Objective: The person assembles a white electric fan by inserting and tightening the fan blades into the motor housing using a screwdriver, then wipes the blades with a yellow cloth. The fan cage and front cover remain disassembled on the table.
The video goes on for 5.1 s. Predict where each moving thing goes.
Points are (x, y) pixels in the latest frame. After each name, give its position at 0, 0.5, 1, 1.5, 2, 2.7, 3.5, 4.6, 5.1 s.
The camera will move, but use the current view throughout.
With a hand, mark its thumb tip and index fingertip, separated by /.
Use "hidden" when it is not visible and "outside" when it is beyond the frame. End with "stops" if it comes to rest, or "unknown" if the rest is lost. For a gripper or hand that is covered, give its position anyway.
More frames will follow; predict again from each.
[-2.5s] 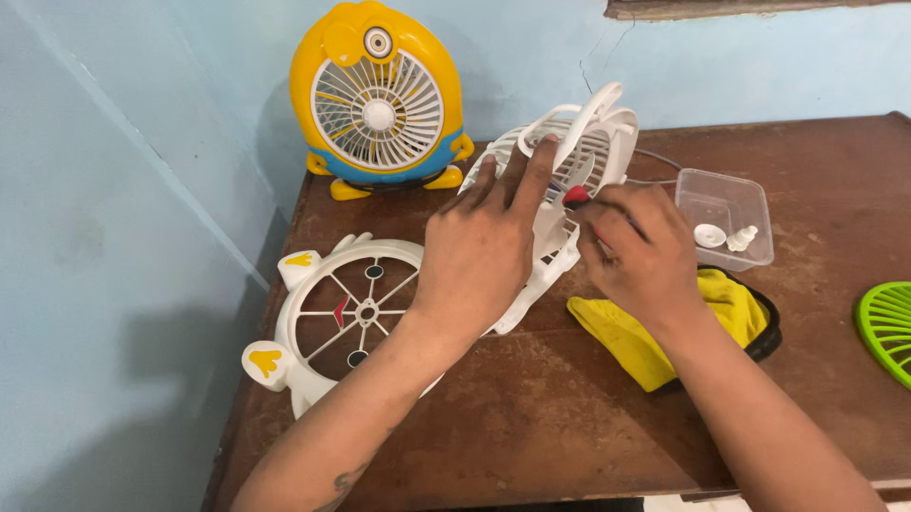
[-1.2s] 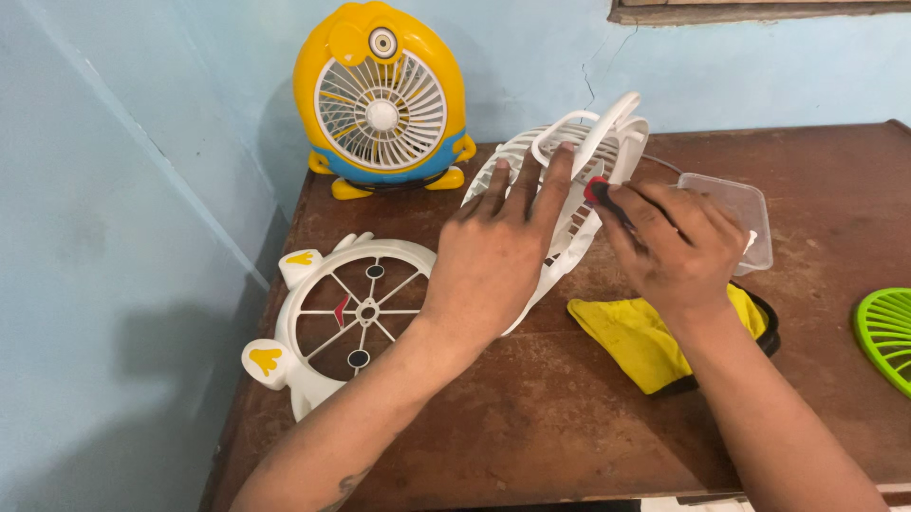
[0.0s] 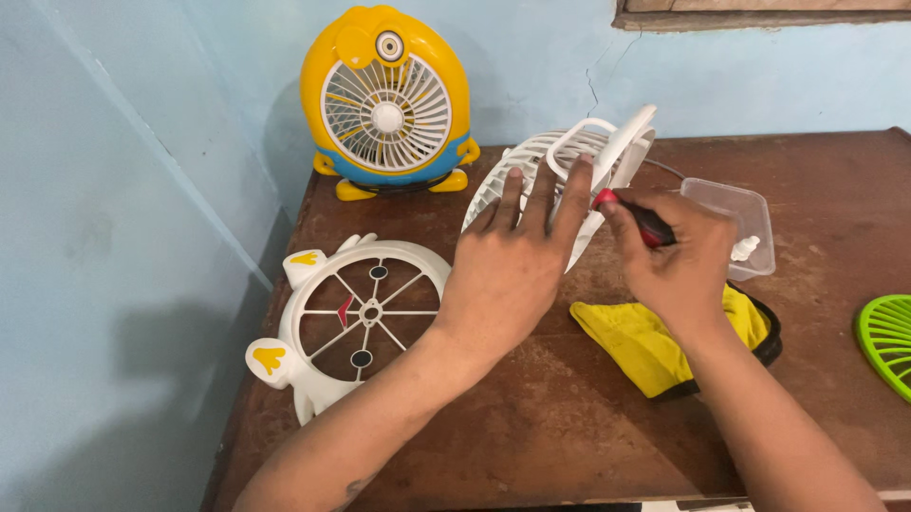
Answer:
red and black screwdriver: (608, 201) (603, 205) (610, 201) (596, 209) (608, 200) (593, 205) (590, 208) (599, 210) (600, 221)
right hand: (613, 207)/(617, 200) (601, 223)/(626, 209) (616, 206)/(625, 208) (596, 228)/(614, 214) (615, 209)/(619, 202) (598, 218)/(602, 211) (591, 228)/(606, 208) (598, 222)/(605, 210) (607, 207)/(599, 209)

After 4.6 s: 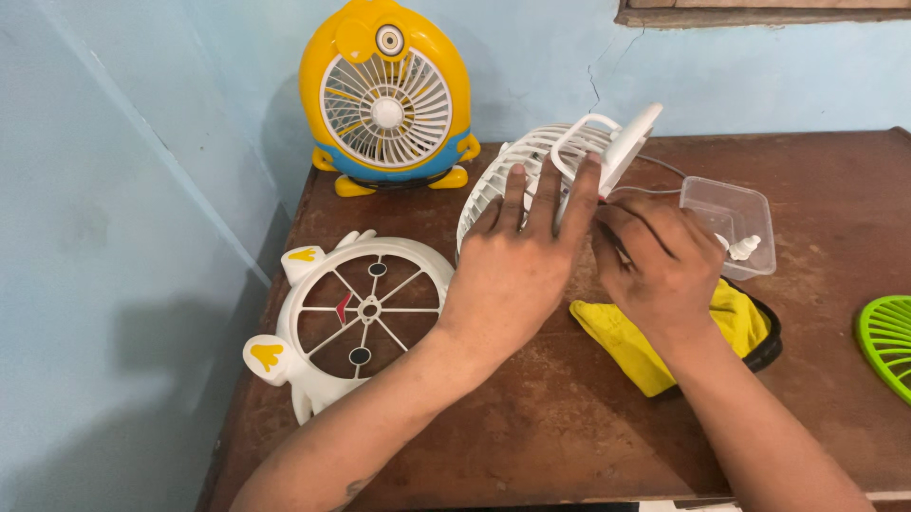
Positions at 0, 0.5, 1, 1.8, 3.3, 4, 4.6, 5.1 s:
white electric fan: (549, 191) (549, 191) (550, 190) (548, 192) (550, 189) (548, 190) (539, 195) (529, 194)
red and black screwdriver: (601, 208) (602, 219) (595, 210) (585, 209) (599, 204) (592, 202) (588, 206) (556, 236)
left hand: (550, 234)/(581, 156) (555, 236)/(587, 158) (545, 231)/(580, 151) (542, 232)/(572, 147) (541, 236)/(583, 153) (540, 231)/(577, 149) (499, 211)/(522, 117) (470, 188)/(484, 114)
right hand: (600, 220)/(607, 209) (609, 205)/(601, 207) (595, 223)/(603, 209) (580, 233)/(601, 206) (609, 205)/(604, 215) (596, 219)/(613, 210) (593, 217)/(611, 216) (568, 261)/(581, 236)

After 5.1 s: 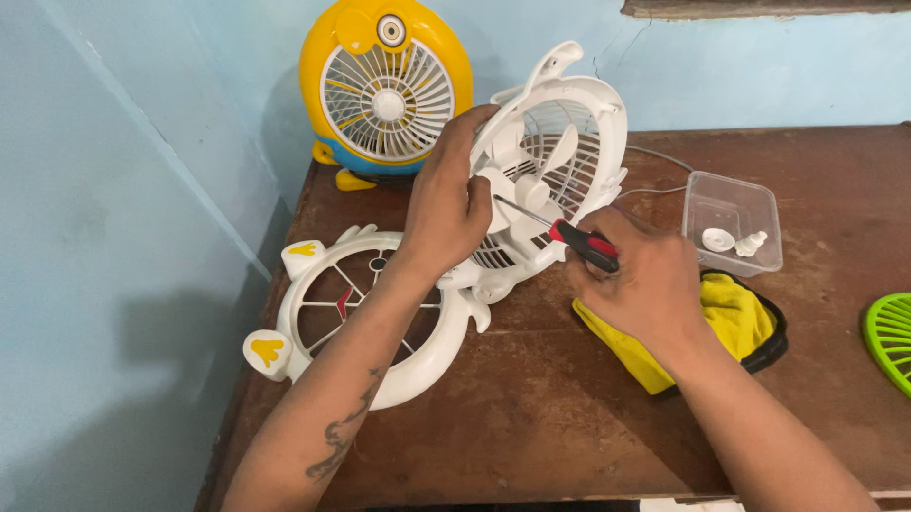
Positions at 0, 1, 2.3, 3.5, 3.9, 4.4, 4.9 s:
red and black screwdriver: (559, 230) (552, 227) (559, 225) (558, 223) (552, 229) (550, 227) (555, 212)
left hand: (472, 182)/(487, 105) (486, 208)/(484, 115) (493, 241)/(493, 131) (495, 253)/(472, 135) (487, 250)/(478, 137) (488, 249)/(475, 136) (484, 228)/(450, 128)
right hand: (572, 256)/(585, 231) (567, 251)/(572, 229) (572, 240)/(567, 221) (572, 238)/(563, 211) (550, 247)/(559, 236) (545, 231)/(554, 233) (572, 233)/(564, 212)

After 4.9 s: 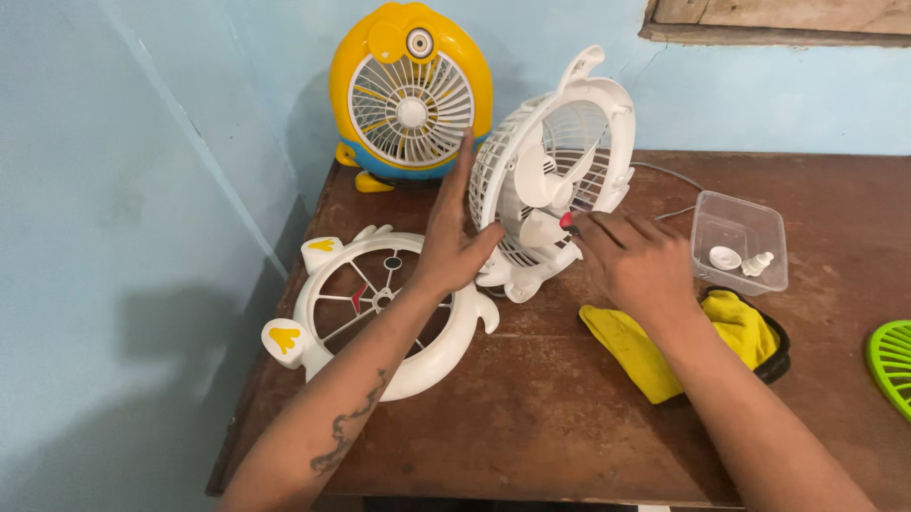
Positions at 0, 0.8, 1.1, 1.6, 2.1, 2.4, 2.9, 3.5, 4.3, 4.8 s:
white electric fan: (552, 186) (554, 189) (560, 192) (576, 210) (503, 180) (529, 194) (610, 202) (563, 198) stops
red and black screwdriver: (568, 220) (564, 226) (571, 230) (647, 290) (641, 312) (698, 234) (688, 232) (675, 230) (600, 301) (573, 280)
left hand: (499, 233)/(473, 136) (492, 246)/(493, 150) (488, 248)/(494, 150) (489, 215)/(474, 135) (554, 246)/(563, 221) (554, 281)/(574, 263) (544, 277)/(559, 265) (560, 258)/(563, 232) (569, 228)/(553, 198) (564, 229)/(555, 194)
right hand: (583, 242)/(577, 221) (564, 232)/(570, 222) (574, 236)/(580, 244) (647, 309)/(652, 289) (631, 315)/(646, 321) (664, 243)/(683, 244) (659, 269)/(680, 246) (619, 239)/(660, 231) (597, 297)/(605, 301) (572, 266)/(563, 285)

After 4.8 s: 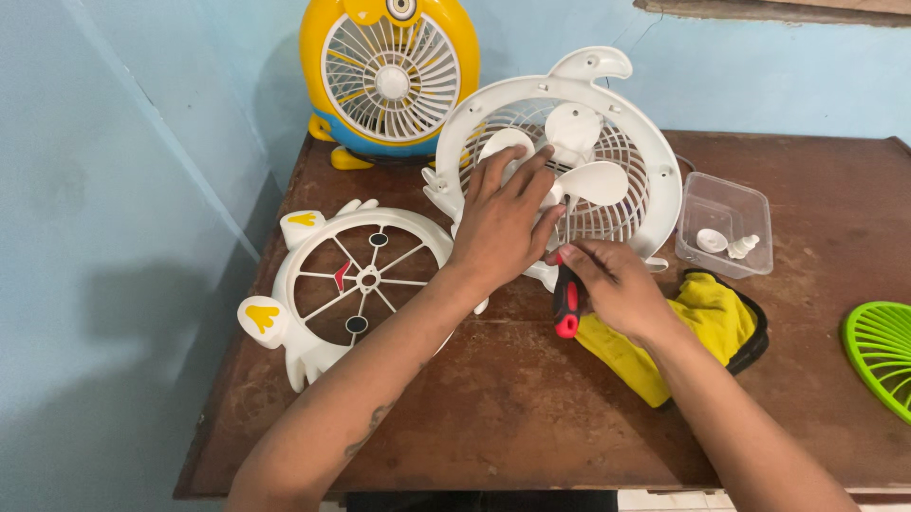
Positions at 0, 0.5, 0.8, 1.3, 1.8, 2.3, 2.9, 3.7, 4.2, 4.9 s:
white electric fan: (559, 179) (560, 178) (559, 179) (562, 183) (559, 175) (556, 179) (553, 176) (550, 173) (550, 170) (550, 164)
red and black screwdriver: (565, 265) (549, 236) (540, 244) (537, 243) (547, 215) (537, 218) hidden hidden (526, 212) (528, 207)
left hand: (558, 211)/(549, 174) (541, 220)/(559, 175) (521, 283)/(555, 202) (527, 273)/(551, 221) (541, 239)/(542, 197) (538, 228)/(521, 228) (527, 240)/(530, 224) (524, 225)/(526, 215) (531, 218)/(514, 224) (536, 218)/(518, 220)
right hand: (565, 250)/(554, 269) (558, 221)/(548, 236) (557, 226)/(569, 243) (685, 171)/(731, 167) (631, 202)/(656, 126) (621, 236)/(601, 185) (620, 232)/(595, 190) (613, 222)/(593, 182) (650, 191)/(705, 137) (647, 130)/(582, 130)

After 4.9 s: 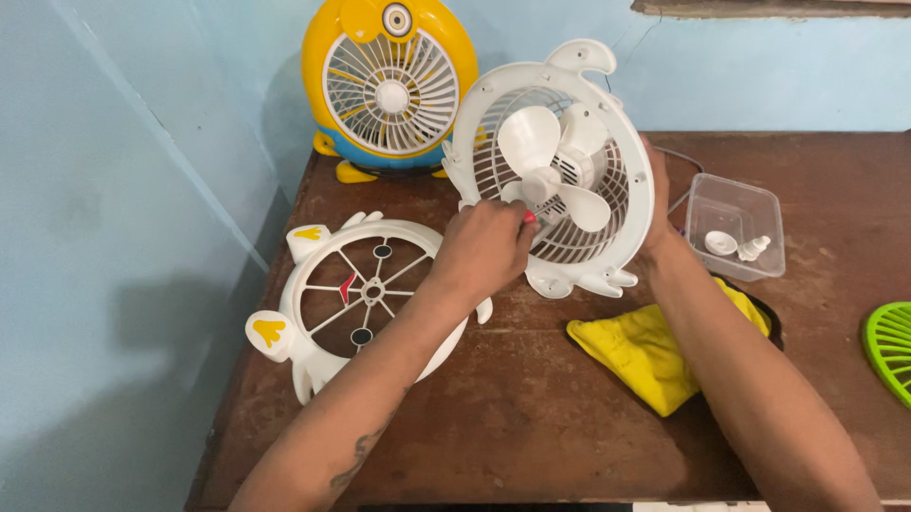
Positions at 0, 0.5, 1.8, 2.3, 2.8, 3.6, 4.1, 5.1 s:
white electric fan: (549, 174) (555, 183) (554, 187) (553, 186) (594, 185) (560, 234) stops
red and black screwdriver: (528, 218) hidden hidden (440, 144) (493, 146) (464, 187) (552, 186) (772, 321)
yellow cloth with black trim: (665, 347) (665, 347) (665, 347) (665, 347) (665, 347) (665, 347) (665, 347) (697, 351)
left hand: (536, 228)/(518, 231) (521, 245)/(523, 234) (537, 246)/(523, 237) (473, 163)/(448, 146) (500, 179)/(488, 150) (480, 201)/(453, 204) (562, 179)/(575, 215) (650, 413)/(671, 382)
right hand: (645, 138)/(581, 139) (647, 147)/(579, 149) (632, 149)/(577, 153) (647, 135)/(614, 134) (667, 206)/(669, 192) (647, 212)/(676, 171) (579, 280)/(564, 210) (774, 334)/(753, 296)

